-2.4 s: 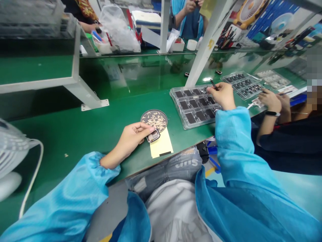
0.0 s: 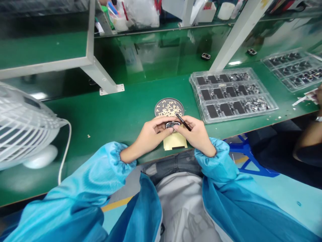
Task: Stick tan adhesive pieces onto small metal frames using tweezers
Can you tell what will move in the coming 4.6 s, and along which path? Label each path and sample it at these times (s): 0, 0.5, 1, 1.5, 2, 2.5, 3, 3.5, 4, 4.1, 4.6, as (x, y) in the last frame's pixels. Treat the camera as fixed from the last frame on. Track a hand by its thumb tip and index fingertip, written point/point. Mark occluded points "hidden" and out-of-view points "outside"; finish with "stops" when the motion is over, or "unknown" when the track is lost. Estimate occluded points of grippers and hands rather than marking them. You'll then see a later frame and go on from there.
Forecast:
black tweezers: (184, 122) (182, 127) (185, 124) (185, 123) (188, 121) (190, 122) (186, 128) (182, 126) (195, 121) (199, 121) (206, 128)
small metal watch frame: (172, 126) (171, 127) (173, 125) (172, 124) (172, 122) (171, 126) (169, 126) (167, 123) (144, 94) (143, 85) (140, 81)
left hand: (174, 129)/(177, 119) (174, 128)/(175, 124) (175, 127)/(176, 121) (173, 127)/(176, 120) (173, 126)/(176, 119) (171, 127)/(175, 122) (169, 127)/(175, 122) (166, 123)/(171, 118) (143, 90)/(143, 86) (141, 82)/(140, 81) (188, 69)/(188, 60)
right hand: (172, 128)/(174, 122) (174, 127)/(175, 123) (174, 126)/(175, 123) (171, 127)/(173, 122) (173, 127)/(175, 122) (181, 122)/(178, 122) (174, 128)/(174, 126) (174, 126)/(175, 125) (187, 118)/(183, 117) (192, 118)/(185, 119) (200, 127)/(194, 133)

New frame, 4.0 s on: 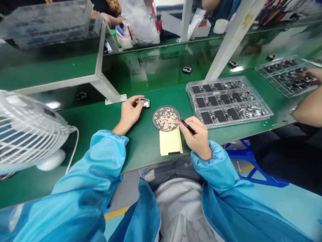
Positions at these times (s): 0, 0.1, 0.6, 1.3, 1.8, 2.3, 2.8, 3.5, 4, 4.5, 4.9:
black tweezers: (188, 127) (192, 127) (199, 133) (187, 142) (185, 142) (195, 135) (189, 135) stops
small metal watch frame: (144, 102) (143, 94) (141, 91) (137, 86) stops
small metal watch frame: (187, 69) (187, 69) (187, 69) (167, 107) (167, 138) (165, 137) stops
left hand: (143, 99)/(143, 96) (141, 92)/(141, 90) (186, 79)/(185, 71) (171, 116)/(172, 99) (169, 145)/(175, 131) (167, 136)/(170, 131) (166, 136)/(171, 130) (166, 136)/(172, 130) (165, 135)/(172, 130) (167, 135)/(172, 128) (166, 135)/(172, 127)
right hand: (181, 124)/(177, 123) (185, 125)/(180, 125) (193, 132)/(189, 139) (179, 148)/(177, 145) (178, 149)/(177, 146) (182, 136)/(183, 135) (178, 138)/(176, 136) (176, 138)/(174, 136) (177, 139)/(174, 137) (178, 140)/(178, 138) (178, 139)/(178, 136)

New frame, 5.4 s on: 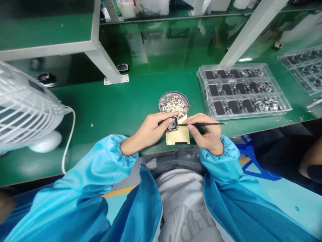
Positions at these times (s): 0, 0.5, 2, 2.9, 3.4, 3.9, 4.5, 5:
black tweezers: (202, 124) (244, 117) (253, 94) (194, 117) (190, 119) (190, 117) (188, 120) (191, 121)
small metal watch frame: (173, 124) (171, 116) (170, 124) (171, 116) (174, 115) (176, 116) (177, 119) (177, 119)
small circuit board module: hidden hidden (242, 93) (178, 119) (176, 118) (176, 118) (177, 121) (177, 121)
left hand: (175, 119)/(181, 113) (173, 117)/(172, 107) (174, 112)/(176, 115) (172, 110)/(176, 110) (177, 123)/(179, 109) (177, 122)/(179, 109) (178, 126)/(179, 114) (176, 123)/(180, 116)
right hand: (188, 128)/(188, 125) (252, 106)/(231, 118) (236, 98)/(245, 88) (181, 120)/(186, 126) (178, 119)/(181, 125) (178, 117)/(181, 123) (177, 124)/(180, 116) (175, 126)/(181, 120)

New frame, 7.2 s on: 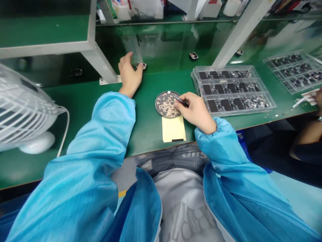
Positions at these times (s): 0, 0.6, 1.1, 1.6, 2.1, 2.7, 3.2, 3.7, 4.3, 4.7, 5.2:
black tweezers: (182, 102) (198, 117) (196, 123) (204, 125) (209, 124) (212, 123) (208, 132) (210, 127) (213, 121) (215, 118) (214, 123)
yellow adhesive backing sheet: (174, 129) (174, 129) (174, 129) (174, 129) (174, 129) (177, 124) (175, 121) (175, 120) (177, 126) (177, 123) (177, 120)
left hand: (143, 66)/(134, 56) (167, 118)/(165, 93) (169, 132)/(170, 123) (172, 147)/(178, 119) (175, 143)/(180, 119) (175, 138)/(180, 123) (173, 129)/(174, 123) (172, 125)/(172, 125) (174, 146)/(177, 124) (171, 132)/(175, 125) (167, 121)/(171, 118)
right hand: (176, 103)/(179, 106) (199, 113)/(192, 120) (188, 129)/(187, 125) (200, 129)/(201, 125) (203, 126)/(205, 124) (203, 124)/(204, 125) (192, 135)/(195, 130) unknown

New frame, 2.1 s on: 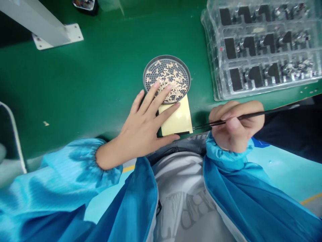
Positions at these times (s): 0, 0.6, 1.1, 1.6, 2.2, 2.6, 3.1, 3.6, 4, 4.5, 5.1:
black tweezers: (239, 118) (244, 116) (233, 129) (238, 122) (245, 112) (247, 106) (247, 115) (248, 119) (253, 116) (218, 123) (199, 130)
yellow adhesive backing sheet: (176, 117) (177, 116) (176, 112) (175, 111) (177, 118) (178, 114) (178, 109) (174, 96) (176, 109) (174, 118) (174, 119)
left hand: (177, 137)/(183, 106) (177, 131)/(183, 110) (175, 121)/(175, 112) (173, 116)/(173, 114) (176, 142)/(179, 112) (171, 125)/(177, 115) (165, 110)/(170, 104) (161, 102)/(157, 109) (159, 114)/(165, 116) (164, 123)/(170, 103) (162, 121)/(167, 104)
right hand: (226, 122)/(230, 118) (226, 117)/(227, 117) (205, 132)/(211, 126) unknown

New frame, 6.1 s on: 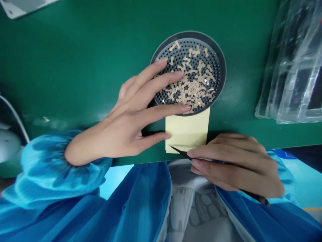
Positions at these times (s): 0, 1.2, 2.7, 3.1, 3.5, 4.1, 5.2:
black tweezers: (217, 173) (225, 177) (227, 175) (229, 177) (233, 179) (237, 182) (242, 183)
left hand: (169, 133)/(185, 113) (170, 132)/(187, 109) (170, 138)/(193, 105) (170, 137)/(193, 104) (171, 140)/(192, 105) (169, 140)/(193, 105) (168, 142)/(187, 103)
right hand: (197, 168)/(198, 170) (198, 166)/(205, 172) (198, 163)/(204, 167) (199, 163)/(208, 169) (200, 161)/(209, 167) (207, 160)/(211, 171) (205, 164)/(216, 175)

